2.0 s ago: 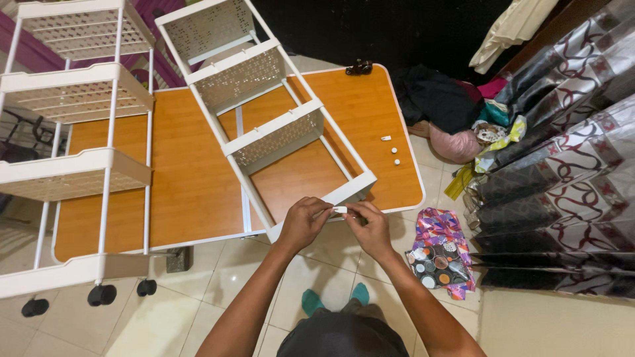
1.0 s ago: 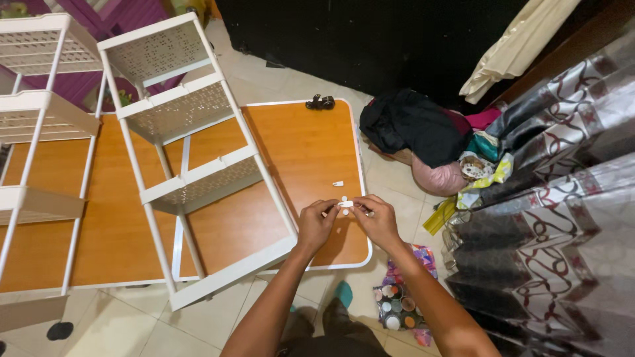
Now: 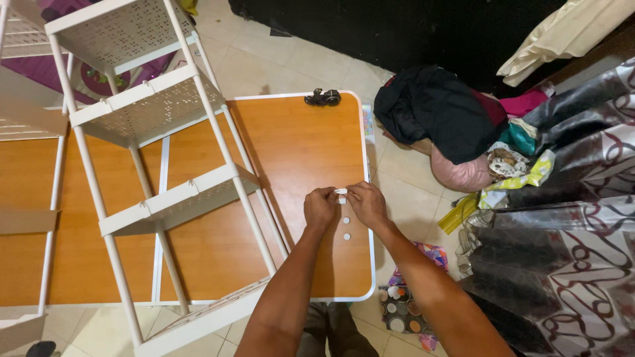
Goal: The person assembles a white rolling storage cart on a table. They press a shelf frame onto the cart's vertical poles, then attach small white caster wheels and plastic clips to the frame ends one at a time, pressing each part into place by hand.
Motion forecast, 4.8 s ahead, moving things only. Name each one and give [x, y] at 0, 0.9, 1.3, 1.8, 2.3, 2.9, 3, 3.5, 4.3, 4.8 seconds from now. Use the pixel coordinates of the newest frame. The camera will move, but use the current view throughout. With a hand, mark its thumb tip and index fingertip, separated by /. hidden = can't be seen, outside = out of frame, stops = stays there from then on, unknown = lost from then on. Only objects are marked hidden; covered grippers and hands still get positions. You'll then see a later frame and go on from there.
left hand: [334, 192]/[333, 190] [331, 192]/[331, 189] [331, 193]/[331, 190] [328, 198]/[327, 194] [332, 230]/[329, 217] [285, 289]/[280, 271] [270, 298]/[267, 279] [190, 331]/[191, 308] [164, 326]/[157, 308] [161, 320]/[130, 297]
right hand: [347, 194]/[348, 188] [345, 194]/[345, 189] [347, 195]/[347, 189] [362, 198]/[360, 190] [363, 220]/[364, 208] [338, 264]/[340, 251] [332, 270]/[334, 256] [278, 291]/[284, 274] [273, 274]/[279, 257] [271, 259]/[276, 242]

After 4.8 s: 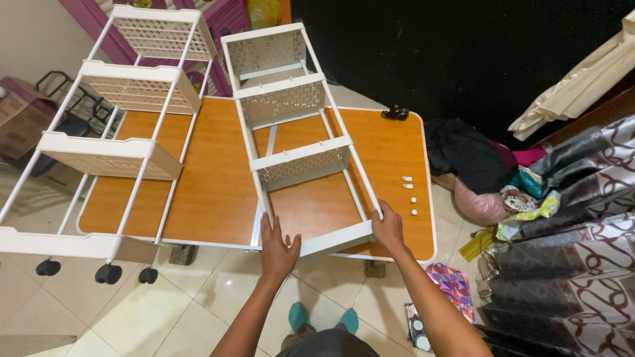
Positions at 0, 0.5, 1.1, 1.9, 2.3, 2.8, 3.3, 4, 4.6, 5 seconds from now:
white shelf rack without wheels: [296, 141] [298, 142] [303, 135] [297, 129] [303, 132] [299, 128] [292, 131] [281, 134] [277, 140] [278, 139]
left hand: [298, 236]/[276, 217] [275, 233]/[261, 216] [275, 237]/[263, 220] [271, 243]/[260, 227] [274, 239]/[263, 223] [265, 239]/[256, 224] [271, 227]/[261, 218] [278, 213]/[277, 198] [267, 219]/[270, 209] [266, 217]/[253, 198]
right hand: [374, 209]/[377, 200] [375, 208]/[373, 207] [379, 208]/[379, 204] [361, 207]/[363, 195] [350, 213]/[355, 198] [320, 243]/[331, 206] [304, 258]/[312, 222] [332, 221]/[338, 206] [337, 207]/[330, 202] [334, 210]/[328, 202]

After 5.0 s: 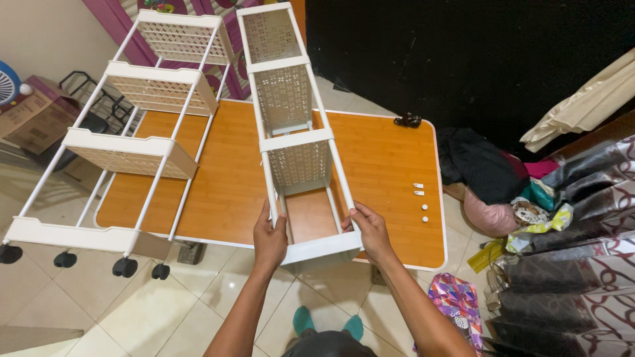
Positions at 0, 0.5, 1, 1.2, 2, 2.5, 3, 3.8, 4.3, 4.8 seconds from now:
white shelf rack without wheels: [296, 139] [303, 136] [305, 133] [304, 131] [306, 129] [305, 129] [304, 128] [294, 133] [295, 133] [307, 141]
small round white cap: hidden hidden hidden hidden hidden hidden [327, 250] [285, 257] [274, 262] [272, 265]
left hand: [284, 214]/[272, 194] [288, 213]/[275, 193] [290, 208]/[279, 188] [288, 210]/[277, 191] [281, 206]/[262, 185] [323, 168]/[307, 157] [325, 170]/[313, 155] [288, 181]/[278, 157] [279, 184]/[268, 164] [275, 195]/[268, 177]
right hand: [352, 210]/[345, 203] [356, 210]/[349, 202] [358, 203]/[351, 194] [354, 205]/[349, 193] [336, 211]/[334, 195] [329, 214]/[327, 195] [338, 218]/[335, 207] [345, 225]/[357, 210] [360, 218]/[363, 208] [374, 211]/[376, 201]

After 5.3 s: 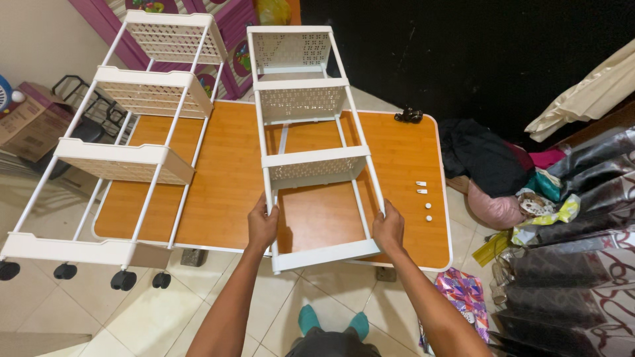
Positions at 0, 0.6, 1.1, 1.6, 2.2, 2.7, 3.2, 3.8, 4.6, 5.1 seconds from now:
white shelf rack without wheels: [311, 147] [308, 146] [308, 145] [306, 144] [303, 149] [304, 150] [297, 149] stops
small round white cap: [277, 273] [283, 272] [282, 272] [283, 272] [280, 272] [281, 272] [282, 271] [288, 268] stops
left hand: [275, 206]/[270, 188] [277, 209]/[271, 194] [280, 211]/[267, 194] [284, 226]/[280, 207] [287, 246]/[283, 247] [287, 252]/[286, 249] stops
right hand: [381, 211]/[384, 197] [382, 206]/[386, 193] [381, 210]/[389, 197] [380, 221]/[391, 207] [360, 251]/[371, 239] [339, 267]/[347, 255] [297, 276]/[304, 269] [289, 269]/[287, 269] stops

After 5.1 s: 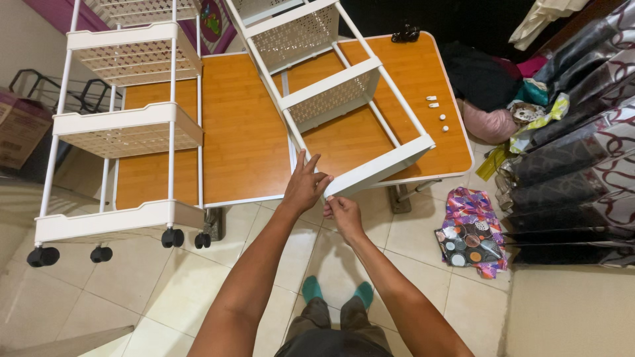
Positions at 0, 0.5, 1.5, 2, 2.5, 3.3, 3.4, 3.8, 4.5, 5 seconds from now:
small round white cap: [329, 198] [330, 197] [329, 198] [330, 199] [330, 199] [329, 199] [329, 200] [330, 200] [329, 203] [342, 202]
right hand: [330, 197]/[325, 204] [334, 195]/[327, 203] [333, 197]/[326, 203] [335, 196]/[326, 203] [337, 197]/[326, 204] [332, 199]/[327, 205] [330, 200]/[327, 206] [338, 199]/[325, 206] [329, 205]/[328, 207] [342, 206]/[344, 201]

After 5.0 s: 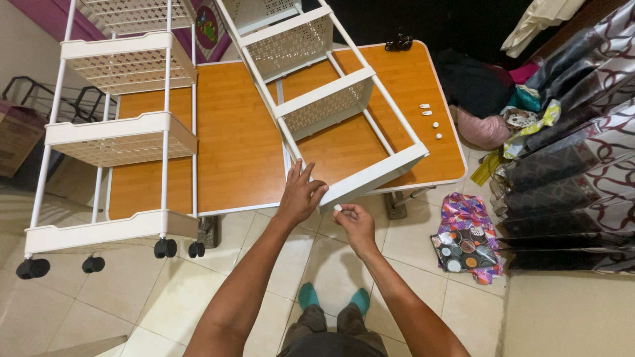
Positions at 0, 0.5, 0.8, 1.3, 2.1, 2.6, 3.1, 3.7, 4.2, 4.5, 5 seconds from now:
small round white cap: [337, 208] [349, 200] [355, 196] [369, 193] [409, 186] [417, 171] [423, 154] [470, 139] [483, 139] [461, 149] [445, 154]
left hand: [327, 188]/[324, 187] [325, 191]/[321, 183] [327, 191]/[323, 183] [344, 193]/[340, 186] [390, 192]/[386, 184] [405, 173]/[403, 168] [419, 157]/[420, 152] [469, 140]/[468, 136] [485, 140]/[482, 136] [461, 150]/[458, 147] [443, 154]/[441, 152]
right hand: [337, 213]/[339, 208] [348, 205]/[352, 199] [354, 201]/[357, 194] [368, 199]/[371, 191] [408, 191]/[411, 180] [420, 174]/[416, 167] [429, 158]/[424, 154] [476, 143]/[468, 141] [488, 142]/[482, 142] [465, 151]/[461, 152] [449, 154]/[447, 155]

